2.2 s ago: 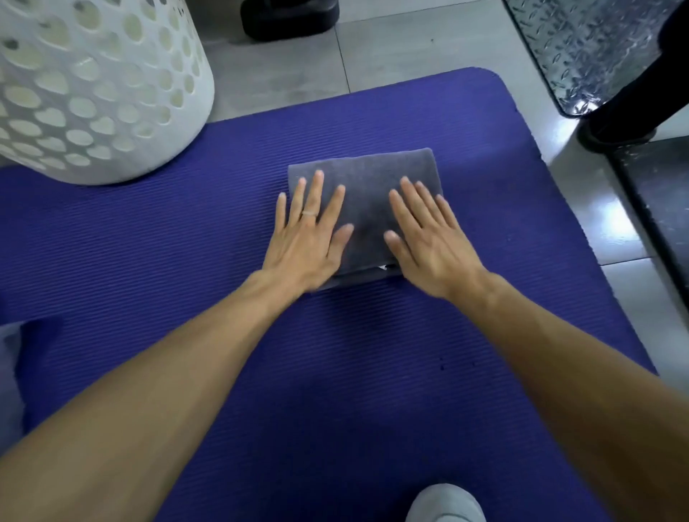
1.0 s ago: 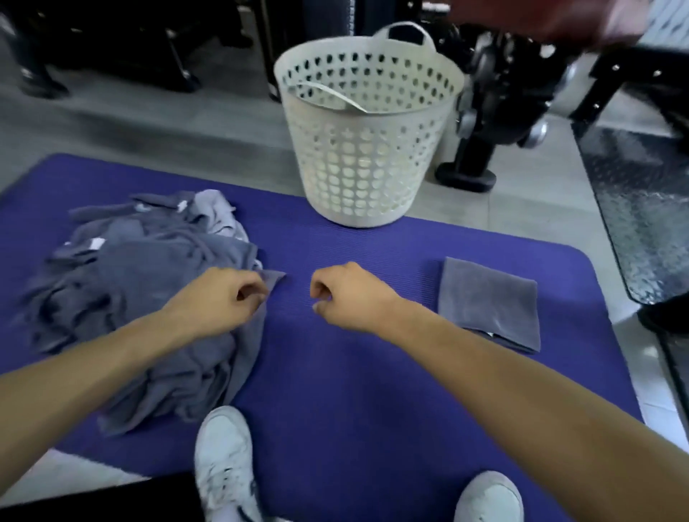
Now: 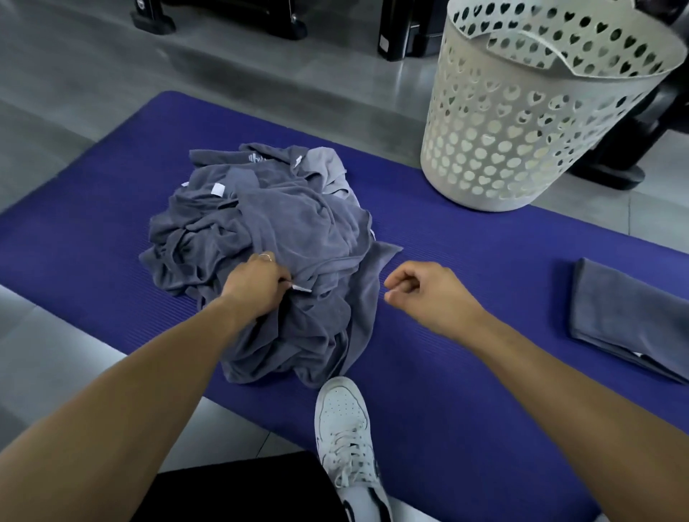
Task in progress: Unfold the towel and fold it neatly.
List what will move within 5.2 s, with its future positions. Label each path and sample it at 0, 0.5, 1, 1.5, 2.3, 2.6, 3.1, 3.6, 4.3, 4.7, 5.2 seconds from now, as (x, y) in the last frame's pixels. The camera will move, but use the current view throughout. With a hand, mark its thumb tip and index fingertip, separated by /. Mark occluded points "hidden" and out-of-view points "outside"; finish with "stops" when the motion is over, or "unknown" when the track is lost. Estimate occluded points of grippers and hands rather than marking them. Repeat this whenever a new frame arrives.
gray towel with white logo: (299, 237) (284, 240) (558, 323) outside outside outside outside outside (562, 425) (562, 425) (510, 399)
left hand: (289, 279)/(287, 278) (383, 267)/(385, 278) outside outside outside outside outside outside (677, 356)/(678, 361) (507, 341)/(515, 347) (480, 343)/(477, 341)
right hand: (387, 292)/(386, 289) (460, 296)/(458, 288) outside outside outside outside outside outside outside (658, 379)/(650, 385) (595, 381)/(590, 381)

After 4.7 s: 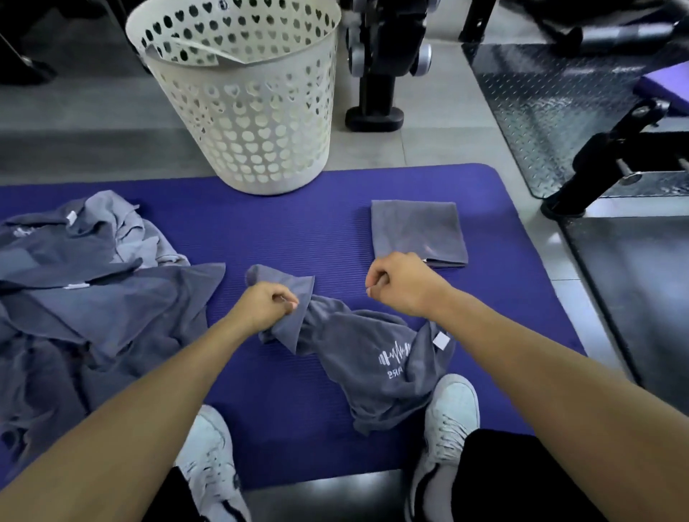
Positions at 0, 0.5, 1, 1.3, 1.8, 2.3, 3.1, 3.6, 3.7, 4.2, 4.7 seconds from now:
gray towel with white logo: (355, 350) (345, 344) (356, 362) (369, 398) (370, 413) (376, 405) (387, 410) (387, 385) (387, 379) (391, 381) (374, 379)
left hand: (292, 306)/(298, 308) (302, 312)/(301, 311) (316, 351)/(318, 343) (330, 416)/(337, 407) (341, 435)/(346, 425) (336, 376)/(343, 326) (362, 351)/(363, 379) (320, 368)/(300, 380) (307, 367)/(294, 381) (316, 347)/(313, 345) (303, 344)/(305, 346)
right hand: (374, 288)/(370, 295) (367, 304)/(361, 306) (352, 306)/(353, 326) (360, 373)/(364, 382) (351, 373)/(368, 390) (391, 381)/(372, 386) (387, 351)/(375, 332) (408, 324)/(408, 331) (418, 324)/(420, 336) (441, 317)/(446, 329) (420, 326)/(415, 335)

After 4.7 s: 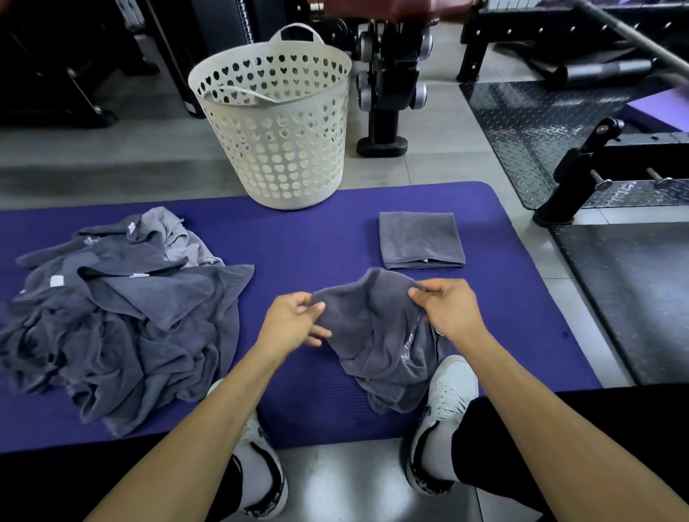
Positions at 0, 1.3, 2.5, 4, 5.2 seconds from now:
gray towel with white logo: (377, 334) hidden outside (314, 356) (321, 333)

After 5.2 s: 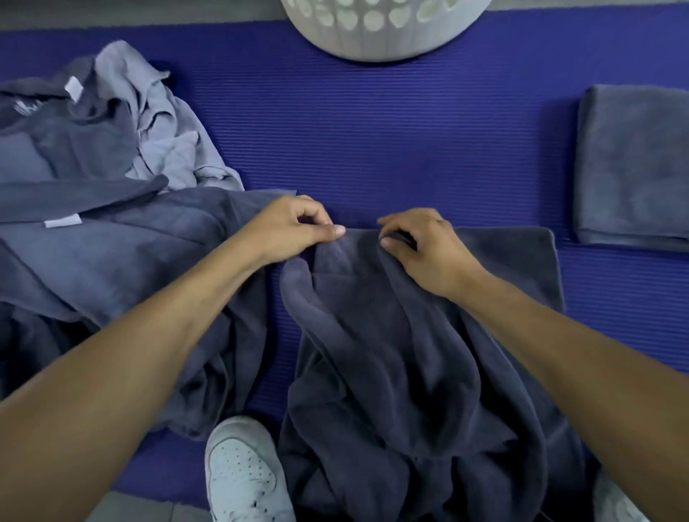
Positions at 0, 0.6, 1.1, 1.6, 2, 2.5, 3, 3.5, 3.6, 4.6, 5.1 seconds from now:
gray towel with white logo: (420, 382) (420, 368) (417, 368) (417, 366) (417, 365) (412, 368) (425, 386) (443, 390) (442, 392) (444, 399) outside
left hand: (345, 233)/(328, 240) (308, 229)/(302, 237) (300, 233)/(302, 233) (277, 264)/(280, 259) (286, 224)/(282, 223) (285, 232)/(285, 232) (414, 254)/(414, 256) (489, 251)/(491, 252) (482, 253)/(485, 254) (461, 291)/(453, 289) unknown
right hand: (385, 240)/(380, 242) (405, 221)/(397, 228) (396, 228)/(389, 229) (374, 241)/(371, 248) (375, 245)/(373, 257) (383, 241)/(378, 249) (473, 255)/(472, 258) (540, 231)/(542, 235) (544, 231)/(544, 240) (628, 261)/(624, 274) unknown

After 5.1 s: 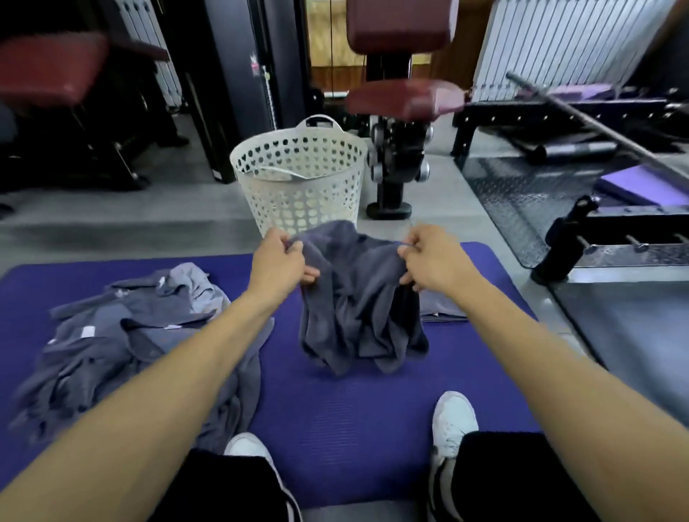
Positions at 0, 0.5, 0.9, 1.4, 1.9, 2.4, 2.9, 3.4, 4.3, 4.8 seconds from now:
gray towel with white logo: (357, 296) (363, 363) (358, 376) (353, 250) (359, 398) (356, 418) (356, 418) (351, 402) (352, 406) (356, 401)
left hand: (292, 247)/(295, 247) (302, 281)/(299, 285) (302, 290)/(298, 295) (283, 255)/(283, 261) (288, 426)/(285, 431) (293, 385)/(297, 390) (310, 351)/(303, 356) (286, 345)/(290, 344) (295, 335)/(293, 334) (306, 332)/(309, 326)
right hand: (404, 247)/(405, 256) (421, 275)/(424, 290) (412, 280)/(412, 293) (419, 247)/(418, 254) (433, 412)/(436, 420) (389, 384)/(384, 393) (343, 343)/(342, 348) (315, 336)/(313, 327) (324, 336)/(321, 335) (353, 326)/(349, 326)

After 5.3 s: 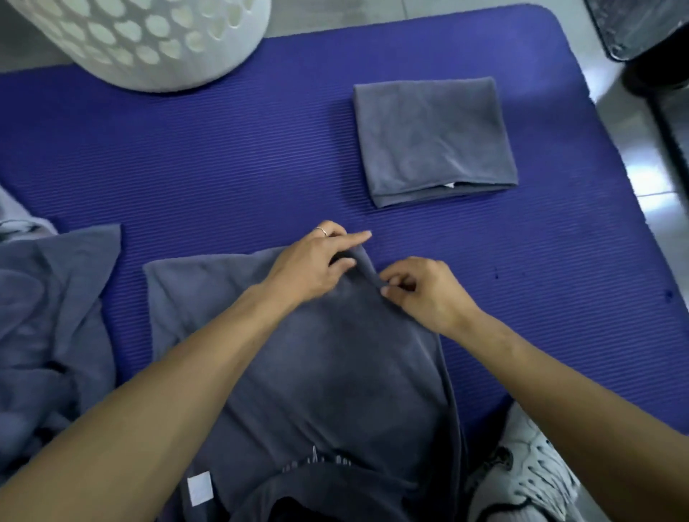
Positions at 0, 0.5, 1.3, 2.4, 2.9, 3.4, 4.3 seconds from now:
gray towel with white logo: (318, 382) (310, 394) (305, 399) (316, 371) (319, 357) (324, 353) outside
left hand: (351, 257)/(366, 231) (305, 286)/(315, 279) (327, 287)/(331, 276) (353, 247)/(348, 240) (332, 216)/(332, 220) (334, 216)/(333, 212) outside
right hand: (388, 289)/(381, 285) (381, 296)/(375, 292) (363, 305)/(357, 303) (441, 228)/(436, 228) (403, 211)/(415, 217) (416, 218)/(425, 222) outside

